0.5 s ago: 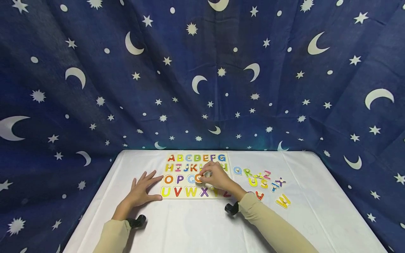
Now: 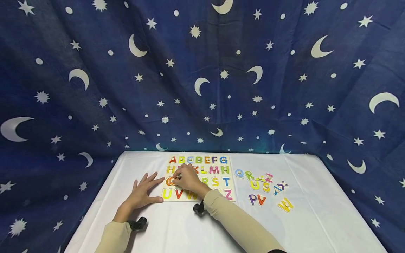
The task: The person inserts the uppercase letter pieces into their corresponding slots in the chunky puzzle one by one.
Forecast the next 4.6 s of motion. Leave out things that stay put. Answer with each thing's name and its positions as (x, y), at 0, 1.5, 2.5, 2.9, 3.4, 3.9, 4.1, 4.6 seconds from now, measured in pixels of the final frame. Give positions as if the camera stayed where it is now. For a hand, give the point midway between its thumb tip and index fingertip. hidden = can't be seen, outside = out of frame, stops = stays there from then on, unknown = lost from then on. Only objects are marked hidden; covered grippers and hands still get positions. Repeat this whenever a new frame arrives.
purple letter P piece: (252, 199) (252, 199) (252, 197) (252, 197) (252, 198) (246, 194) (234, 188) (198, 180)
right hand: (173, 182) (177, 180) (235, 190) (252, 199) (254, 199) (249, 193) (236, 188) (199, 180)

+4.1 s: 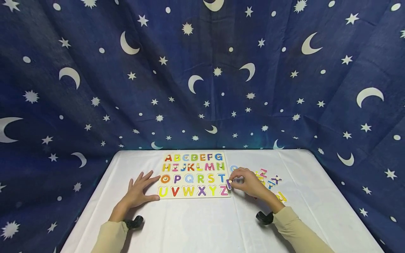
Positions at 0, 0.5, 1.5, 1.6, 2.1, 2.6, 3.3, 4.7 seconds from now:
purple letter P piece: (229, 184) (193, 177) (175, 180) stops
light blue letter Q piece: (234, 169) (234, 169) (234, 169) (234, 169) (234, 169) (233, 169) (233, 169) (203, 173)
right hand: (231, 184) (195, 177) (177, 179) (177, 179) (178, 176) (208, 170) (236, 169) (204, 173)

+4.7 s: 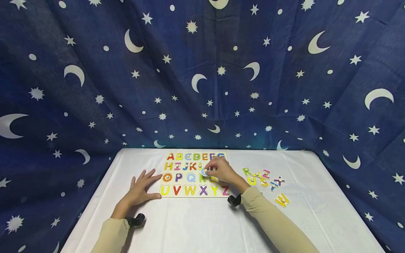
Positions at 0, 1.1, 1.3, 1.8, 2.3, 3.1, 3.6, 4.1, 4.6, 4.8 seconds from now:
light blue letter Q piece: (205, 173) (189, 177) stops
green letter R piece: (247, 171) (247, 171) (247, 171) (247, 171) (247, 171) (247, 171) (246, 171) (236, 170) (209, 174) (203, 176)
right hand: (206, 173) (191, 178) (191, 178) (191, 177) (218, 166) (249, 171) (248, 171) (238, 169) (210, 173) (206, 174)

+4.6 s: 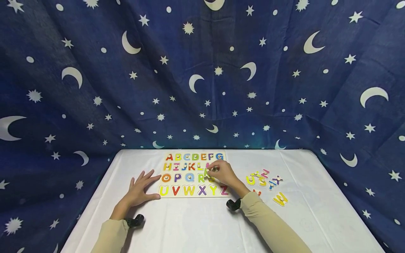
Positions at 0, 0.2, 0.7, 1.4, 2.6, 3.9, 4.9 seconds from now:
green letter R piece: (208, 174) (201, 176) stops
yellow letter S piece: (262, 183) (262, 183) (262, 183) (262, 183) hidden (262, 182) (222, 175)
right hand: (209, 173) (204, 174) (202, 178) (202, 178) (256, 177) (266, 183) (225, 175)

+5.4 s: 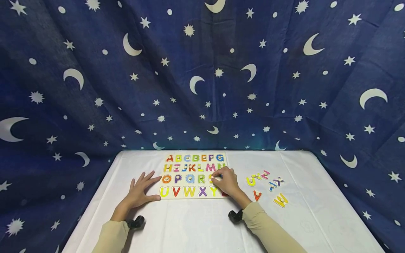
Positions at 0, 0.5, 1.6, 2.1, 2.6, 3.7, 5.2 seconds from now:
blue letter T piece: (273, 186) (273, 186) (273, 186) (271, 185) (272, 186) (267, 176) (221, 177)
right hand: (213, 180) (213, 180) (236, 176) (270, 184) (274, 188) (270, 178) (224, 180)

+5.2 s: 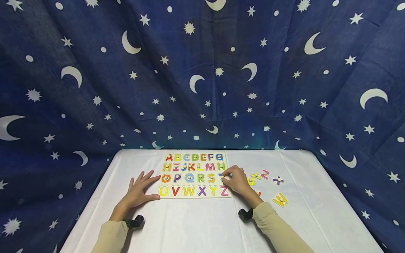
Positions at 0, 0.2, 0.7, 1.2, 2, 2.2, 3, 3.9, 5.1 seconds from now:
yellow letter U piece: (251, 181) (251, 181) (251, 181) (251, 181) (250, 180) (250, 180) (243, 176) (185, 182) (163, 191)
right hand: (223, 180) (223, 180) (223, 180) (233, 179) (253, 182) (252, 182) (245, 177) (186, 182) (163, 192)

